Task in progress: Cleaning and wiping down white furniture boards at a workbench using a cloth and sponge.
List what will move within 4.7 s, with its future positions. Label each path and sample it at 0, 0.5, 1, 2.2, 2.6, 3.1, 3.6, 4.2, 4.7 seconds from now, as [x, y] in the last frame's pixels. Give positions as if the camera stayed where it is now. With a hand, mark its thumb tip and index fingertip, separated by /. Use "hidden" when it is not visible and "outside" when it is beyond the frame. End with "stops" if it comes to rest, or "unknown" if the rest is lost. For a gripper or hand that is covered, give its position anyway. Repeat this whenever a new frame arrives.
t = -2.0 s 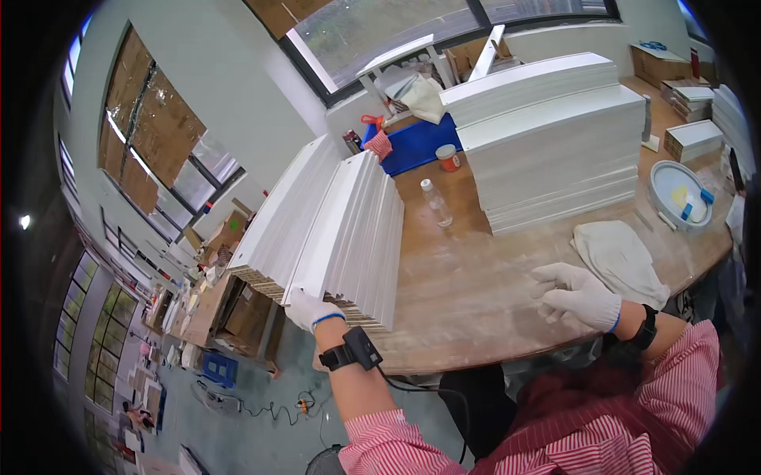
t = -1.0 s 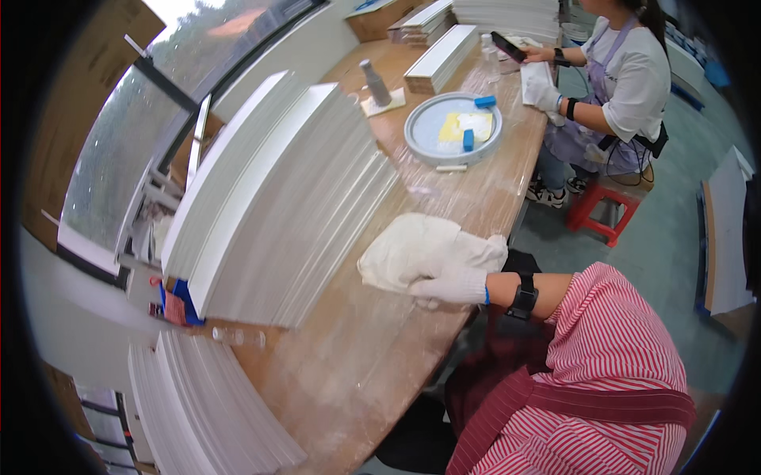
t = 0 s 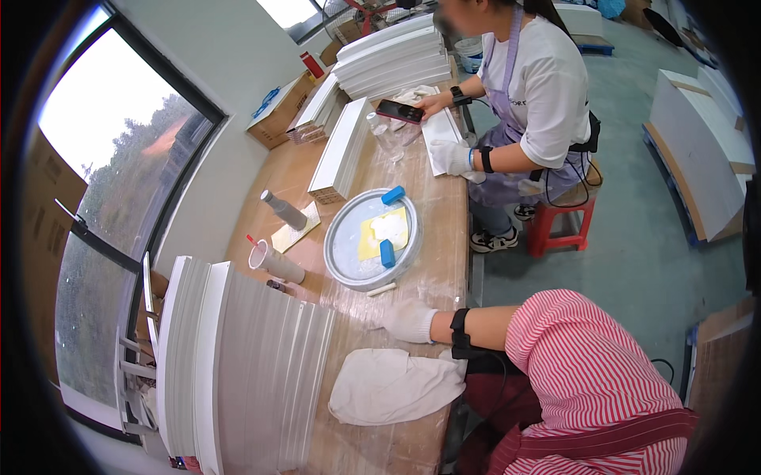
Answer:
white grooved furniture board: hidden hidden [240, 362] [375, 372] [375, 364] stops
small metal scraper blade: [376, 328] [380, 322] [403, 268] [429, 195] stops
left hand: outside/[210, 470] outside/[225, 473] [271, 470]/[282, 465] [350, 449]/[336, 450] [360, 406]/[346, 408] stops
right hand: [396, 326]/[398, 322] [391, 325]/[394, 322] [411, 279]/[410, 280] [433, 203]/[437, 203] stops

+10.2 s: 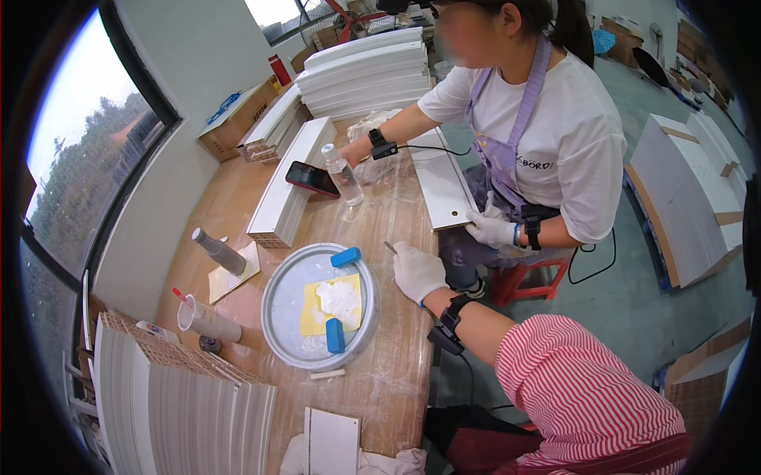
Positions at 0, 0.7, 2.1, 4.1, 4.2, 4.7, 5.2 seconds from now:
white grooved furniture board: [332, 449] [332, 449] [334, 471] outside stops
small metal scraper blade: [390, 247] [390, 247] [392, 242] [319, 436] [317, 419] [323, 395] [319, 427]
right hand: [397, 258]/[402, 256] [396, 257]/[402, 257] [400, 250]/[405, 247] [335, 434]/[329, 427] [329, 432]/[324, 423] [333, 403]/[332, 392] [330, 427]/[327, 419]

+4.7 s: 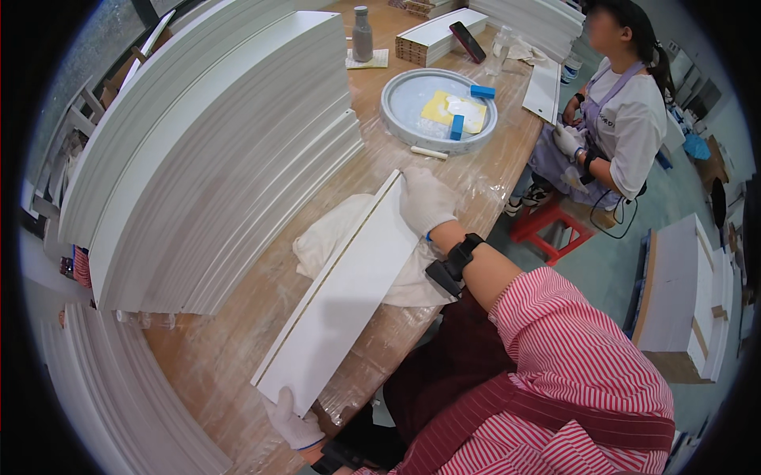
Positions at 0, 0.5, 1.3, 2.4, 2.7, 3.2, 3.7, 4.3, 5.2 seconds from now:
white grooved furniture board: [344, 289] [341, 289] [342, 292] [343, 285] [339, 296] [332, 308] [331, 317] stops
small metal scraper blade: [403, 175] [378, 204] [401, 179] [315, 307] [356, 229] [318, 283] [292, 330] [269, 375] [271, 376]
left hand: [285, 391]/[267, 371] [283, 391]/[267, 370] [284, 390]/[265, 370] [287, 389]/[268, 370] [291, 390]/[271, 370] [295, 384]/[272, 364] [282, 383]/[273, 361] [257, 386]/[275, 351] [257, 392]/[272, 351]
right hand: [410, 185]/[410, 179] [395, 205]/[390, 200] [400, 192]/[396, 185] [339, 298]/[334, 290] [362, 249]/[361, 238] [322, 302]/[315, 284] [293, 371]/[285, 361] [295, 371]/[287, 357] [279, 374]/[266, 363]

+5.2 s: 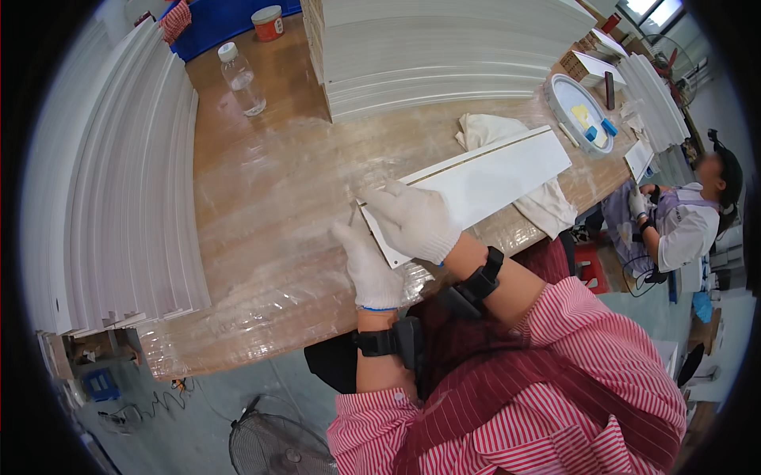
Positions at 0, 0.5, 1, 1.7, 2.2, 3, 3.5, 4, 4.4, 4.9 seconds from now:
white grooved furniture board: [473, 186] [475, 185] [473, 181] [479, 180] [466, 183] [429, 189] [429, 172] [406, 177] [435, 178] [459, 179]
small metal scraper blade: [353, 216] [352, 225] [455, 189] [547, 160] [524, 144] [542, 135] hidden hidden hidden [526, 163]
left hand: [331, 223]/[366, 194] [385, 232]/[357, 206] [377, 255]/[340, 221] [361, 240]/[340, 216] [347, 249]/[322, 223] [316, 256]/[300, 235] [306, 234]/[301, 226] [278, 239]/[273, 231] [324, 231]/[305, 222] [336, 241]/[318, 219]
right hand: [380, 213]/[368, 196] [403, 233]/[386, 219] [397, 273]/[391, 265] [549, 175]/[545, 162] [537, 158]/[529, 152] [544, 151]/[540, 147] [530, 163]/[527, 161] [535, 168]/[530, 165] [527, 185]/[523, 181] [531, 181]/[527, 169]

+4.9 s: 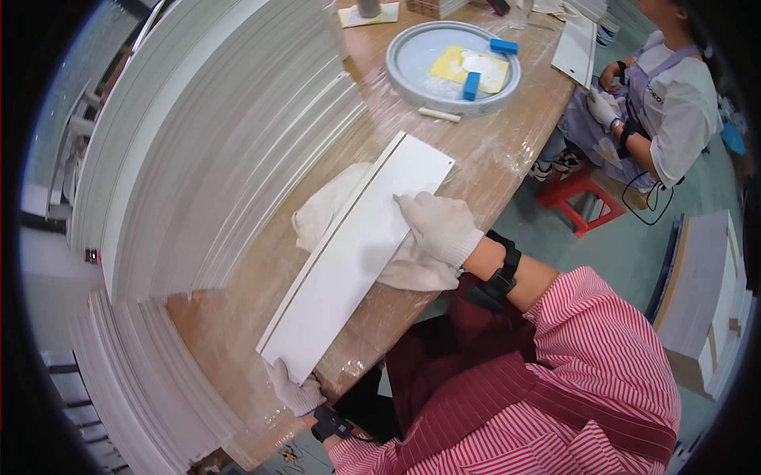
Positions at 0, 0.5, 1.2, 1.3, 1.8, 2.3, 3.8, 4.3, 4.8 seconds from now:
white grooved furniture board: [350, 249] [350, 252] [344, 263] [346, 264] [344, 265] [346, 266] [342, 280] stops
small metal scraper blade: [397, 198] [333, 298] [323, 325] [308, 346] [314, 326] [314, 325] [326, 365] [351, 370] [365, 361]
left hand: [277, 362]/[266, 346] [286, 351]/[272, 333] [287, 351]/[277, 331] [287, 348]/[275, 328] [279, 346]/[272, 322] [271, 345]/[273, 320] [354, 377]/[352, 369] [361, 374]/[365, 378] [361, 378]/[369, 384]
right hand: [411, 216]/[404, 201] [355, 310]/[336, 297] [343, 338]/[327, 323] [332, 357]/[321, 346] [332, 340]/[319, 325] [334, 337]/[321, 326] [339, 373]/[327, 367] [363, 373]/[356, 371] [374, 363]/[374, 364]

